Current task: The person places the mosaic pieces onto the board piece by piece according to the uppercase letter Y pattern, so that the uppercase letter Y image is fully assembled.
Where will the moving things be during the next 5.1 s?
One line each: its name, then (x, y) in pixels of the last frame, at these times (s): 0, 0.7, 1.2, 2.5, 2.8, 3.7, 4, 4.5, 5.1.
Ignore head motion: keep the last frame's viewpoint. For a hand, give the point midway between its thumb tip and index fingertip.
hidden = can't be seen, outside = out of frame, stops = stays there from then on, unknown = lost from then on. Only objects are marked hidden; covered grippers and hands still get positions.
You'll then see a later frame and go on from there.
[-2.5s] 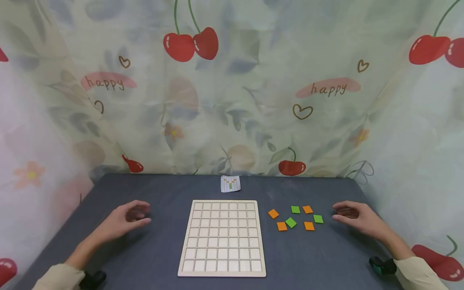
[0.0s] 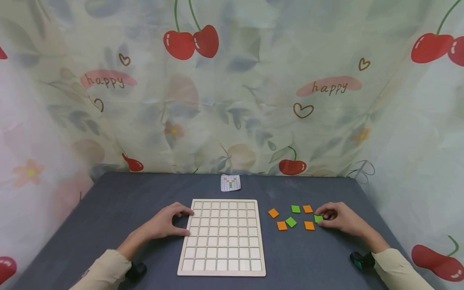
green square mosaic tile: (318, 218) (316, 214) (308, 217) (275, 233) (265, 239) (238, 248) (230, 249) (223, 251) (223, 252)
right hand: (313, 216) (312, 211) (305, 215) (273, 230) (264, 237) (238, 246) (229, 247) (223, 249) (222, 249)

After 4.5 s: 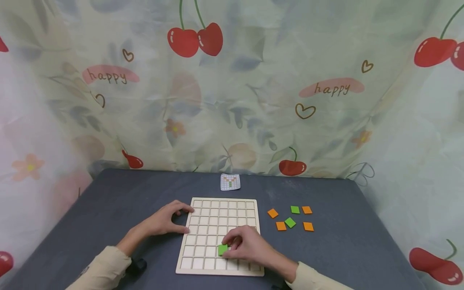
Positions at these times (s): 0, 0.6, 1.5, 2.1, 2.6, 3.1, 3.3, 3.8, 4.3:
right hand: (223, 248) (222, 248) (221, 248) (231, 245) (251, 239) (278, 225) (284, 220) stops

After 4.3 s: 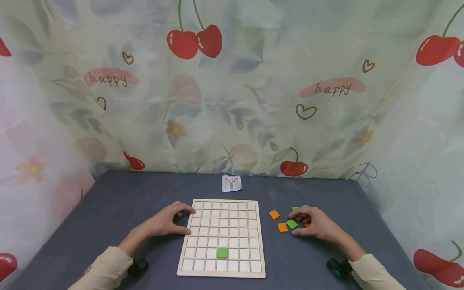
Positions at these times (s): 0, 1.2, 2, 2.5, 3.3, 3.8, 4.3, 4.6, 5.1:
green square mosaic tile: (291, 224) (292, 225) (292, 219) (293, 217) (286, 226) (276, 233) (269, 238) (265, 240) (254, 240)
right hand: (288, 221) (288, 222) (288, 218) (288, 216) (283, 223) (274, 230) (268, 234) (264, 236) (254, 237)

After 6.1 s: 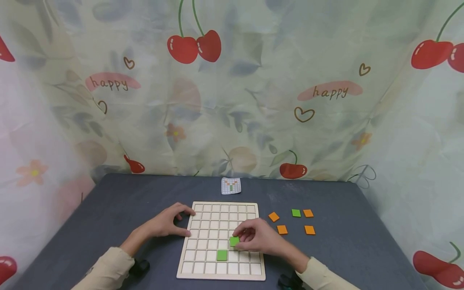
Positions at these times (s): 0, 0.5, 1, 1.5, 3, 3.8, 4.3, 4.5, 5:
green square mosaic tile: (234, 241) (228, 241) (225, 243) stops
right hand: (234, 238) (228, 239) (224, 240) (223, 240) (221, 241) (231, 238) (247, 234) (258, 231) (285, 220)

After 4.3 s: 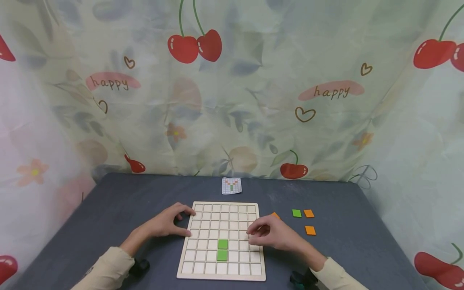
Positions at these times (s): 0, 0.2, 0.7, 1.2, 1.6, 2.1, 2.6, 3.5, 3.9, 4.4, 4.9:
green square mosaic tile: (297, 213) (297, 213) (297, 213) (297, 213) (297, 213) (297, 213) (297, 212) (295, 208) (293, 207) (288, 207) (279, 211)
right hand: (248, 234) (259, 232) (286, 220) (295, 215) (297, 208) (293, 209) (292, 210) (290, 206) (288, 205) (284, 206) (276, 209)

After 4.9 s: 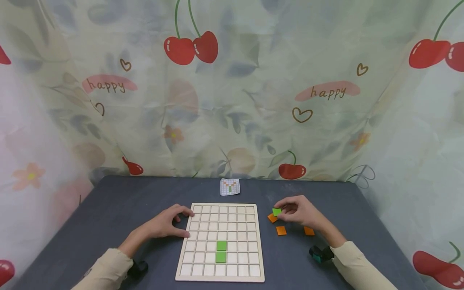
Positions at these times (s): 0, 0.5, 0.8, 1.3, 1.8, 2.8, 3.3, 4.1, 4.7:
green square mosaic tile: (277, 212) (268, 218) (260, 223) (247, 230) (234, 235) (224, 235) stops
right hand: (275, 210) (267, 216) (261, 220) (247, 227) (234, 231) (225, 232) (223, 232) (222, 232) (234, 227)

